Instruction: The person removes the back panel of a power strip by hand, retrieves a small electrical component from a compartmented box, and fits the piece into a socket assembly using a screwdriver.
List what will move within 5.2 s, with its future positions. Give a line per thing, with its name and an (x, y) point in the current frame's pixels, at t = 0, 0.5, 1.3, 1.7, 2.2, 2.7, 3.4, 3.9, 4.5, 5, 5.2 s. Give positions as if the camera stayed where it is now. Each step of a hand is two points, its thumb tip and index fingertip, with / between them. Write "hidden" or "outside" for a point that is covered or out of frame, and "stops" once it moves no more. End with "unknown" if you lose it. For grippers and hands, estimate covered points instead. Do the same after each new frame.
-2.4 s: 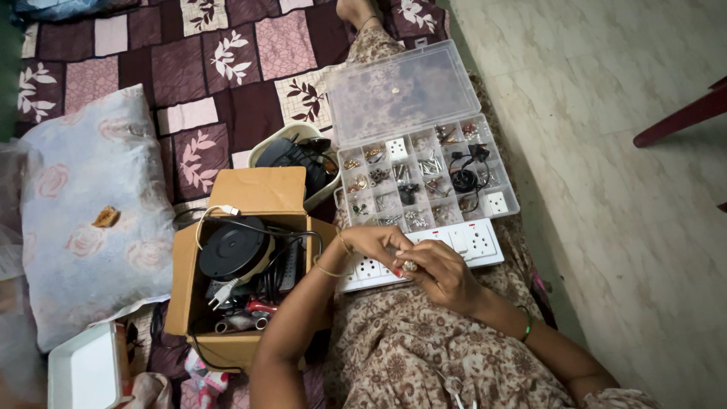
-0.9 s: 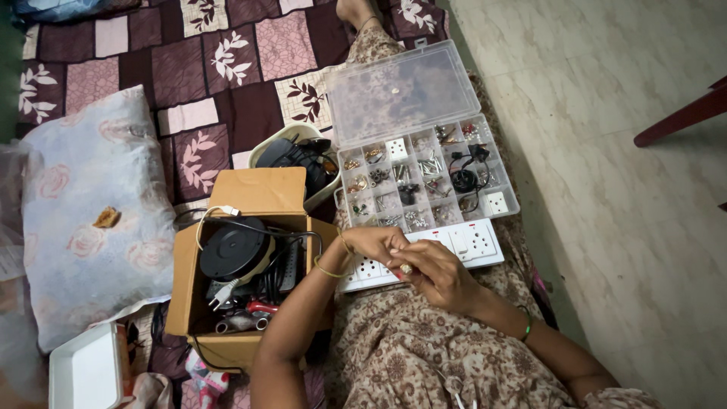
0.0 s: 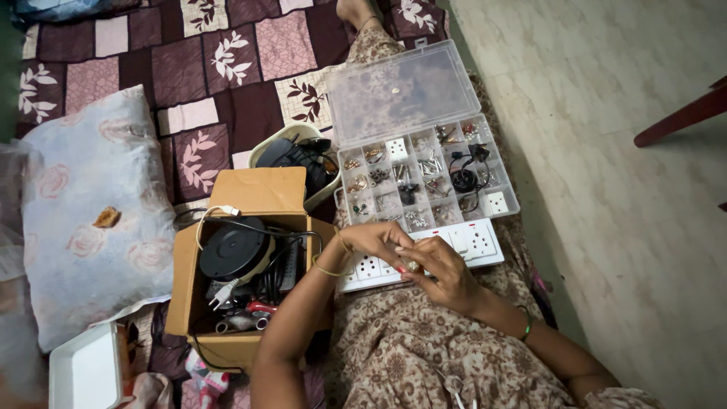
yellow tester screwdriver: (412, 266) (416, 274) (417, 266) (413, 266) (412, 258) (395, 198) (367, 165) (361, 165) (359, 166) (365, 171) (372, 177)
left hand: (401, 271)/(406, 268) (406, 280)/(416, 269) (402, 279)/(411, 271) (405, 277)/(404, 265) (407, 271)/(409, 258) (396, 207)/(397, 203) (364, 166)/(373, 160) (359, 167)/(368, 160) (358, 167)/(366, 160) (367, 169)/(376, 171) (375, 179)/(383, 180)
right hand: (404, 277)/(400, 251) (402, 288)/(408, 254) (408, 277)/(413, 257) (404, 282)/(408, 259) (404, 277)/(409, 248) (414, 248)/(421, 219) (403, 265)/(405, 258) (416, 209)/(421, 205) (424, 169)/(422, 155) (420, 191)/(420, 179) (423, 196)/(428, 193)

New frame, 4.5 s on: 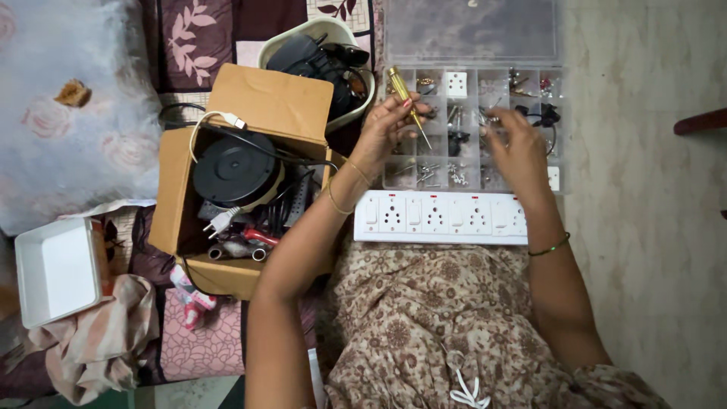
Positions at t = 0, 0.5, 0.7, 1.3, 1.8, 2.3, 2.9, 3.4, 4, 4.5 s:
yellow tester screwdriver: (407, 102) (411, 110) (417, 120) (418, 124) (423, 124) (425, 128) (366, 152) (369, 166) (432, 220) (457, 244)
white power strip: (444, 218) (444, 218) (444, 218) (444, 218) (444, 218) (444, 218) (437, 222) (439, 228) (448, 234) (460, 242)
left hand: (405, 104)/(416, 97) (415, 109)/(423, 112) (421, 124)/(428, 126) (421, 129)/(429, 131) (425, 132)/(430, 134) (431, 138)/(433, 138) (372, 160)/(377, 154) (374, 174)/(380, 161) (434, 242)/(429, 220) (447, 254)/(440, 231)
right hand: (486, 128)/(490, 111) (473, 154)/(476, 139) (474, 161)/(478, 156) (471, 178)/(482, 176) (460, 204)/(481, 172) (460, 208)/(474, 175) (442, 264)/(451, 201) (460, 272)/(453, 213) (465, 265)/(467, 216) (454, 253)/(463, 234)

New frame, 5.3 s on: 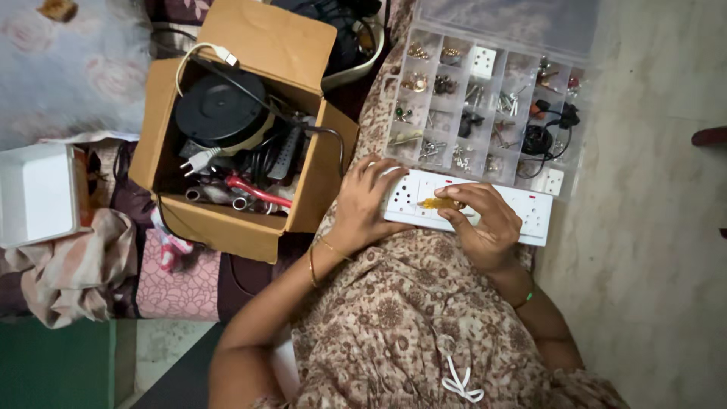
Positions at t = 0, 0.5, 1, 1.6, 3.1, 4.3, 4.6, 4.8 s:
white power strip: (458, 206) (448, 194) (453, 196) (453, 201) (457, 195) stops
left hand: (411, 228)/(403, 169) (422, 218)/(413, 185) (426, 216)/(420, 189) (426, 218)/(420, 192) (429, 210)/(424, 185) (428, 211)/(425, 189) (429, 220)/(435, 195) (417, 207)/(422, 202)
right hand: (438, 208)/(450, 190) (447, 200)/(458, 178) (443, 203)/(456, 184) (435, 218)/(453, 198) (435, 204)/(452, 178) (437, 209)/(451, 183) (433, 209)/(438, 189) (446, 211)/(428, 203)

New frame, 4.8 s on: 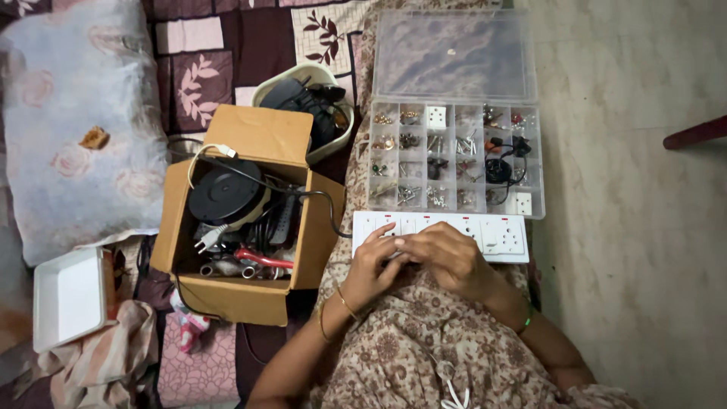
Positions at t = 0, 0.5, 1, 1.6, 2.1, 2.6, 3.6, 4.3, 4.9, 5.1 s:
yellow tester screwdriver: (427, 246) (429, 249) hidden hidden hidden hidden (429, 251) (422, 250) (411, 246) (409, 247)
left hand: (403, 254)/(407, 248) (412, 256)/(409, 245) (410, 263)/(414, 248) (411, 255)/(401, 245) (394, 256)/(400, 244) (414, 254)/(407, 239) (414, 255)/(413, 242) (421, 252)/(407, 242) (405, 254)/(410, 236) (402, 251)/(406, 238)
right hand: (426, 250)/(403, 243) (412, 256)/(419, 227) (415, 249)/(402, 240) (406, 261)/(408, 248) (408, 259)/(394, 257) (409, 255)/(414, 243) (411, 256)/(418, 232) (409, 258)/(423, 244) (411, 255)/(405, 239) (406, 256)/(401, 239)

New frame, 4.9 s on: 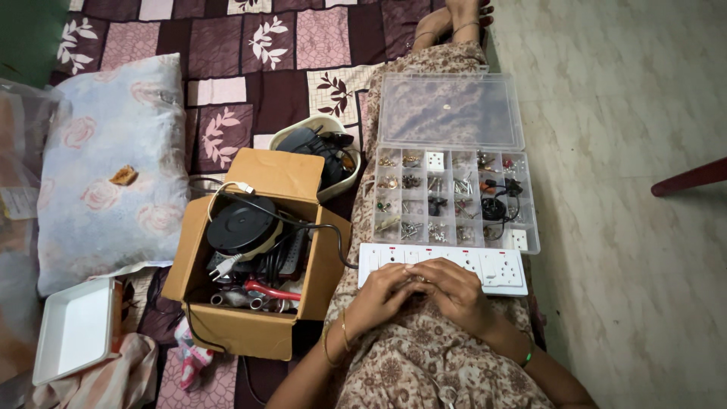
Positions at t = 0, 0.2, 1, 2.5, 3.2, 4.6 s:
right hand: (417, 287)/(411, 269) (413, 287)/(407, 268) (421, 285)/(418, 265) (413, 292)/(412, 275) (415, 289)/(413, 275) (414, 301)/(409, 282)

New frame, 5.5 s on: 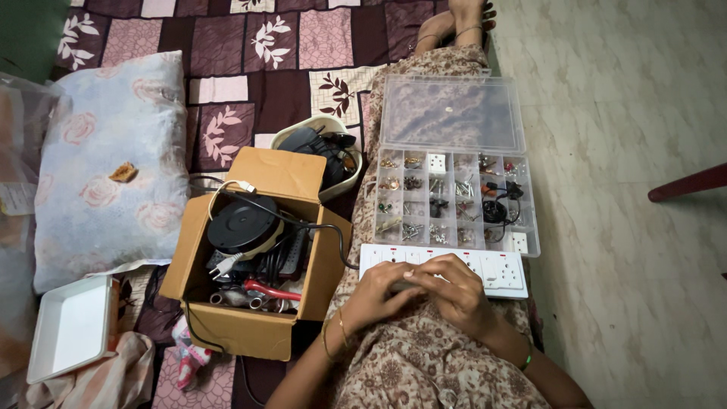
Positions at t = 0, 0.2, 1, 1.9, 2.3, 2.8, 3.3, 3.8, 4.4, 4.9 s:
yellow tester screwdriver: hidden hidden hidden hidden hidden hidden (421, 283) (342, 236) (352, 239) (352, 238)
left hand: (417, 293)/(418, 276) (418, 292)/(421, 276) (422, 290)/(411, 269) (424, 290)/(415, 273) (414, 287)/(418, 278) (422, 292)/(412, 276) (415, 288)/(421, 272) (351, 238)/(358, 236) (363, 242)/(368, 242) (364, 242)/(370, 241)
right hand: (427, 278)/(409, 275) (427, 276)/(408, 276) (419, 284)/(412, 277) (417, 294)/(427, 285) (425, 285)/(420, 274) (409, 296)/(410, 278) (410, 304)/(416, 271) (409, 284)/(410, 277) (412, 282)/(423, 279) (416, 282)/(418, 278)

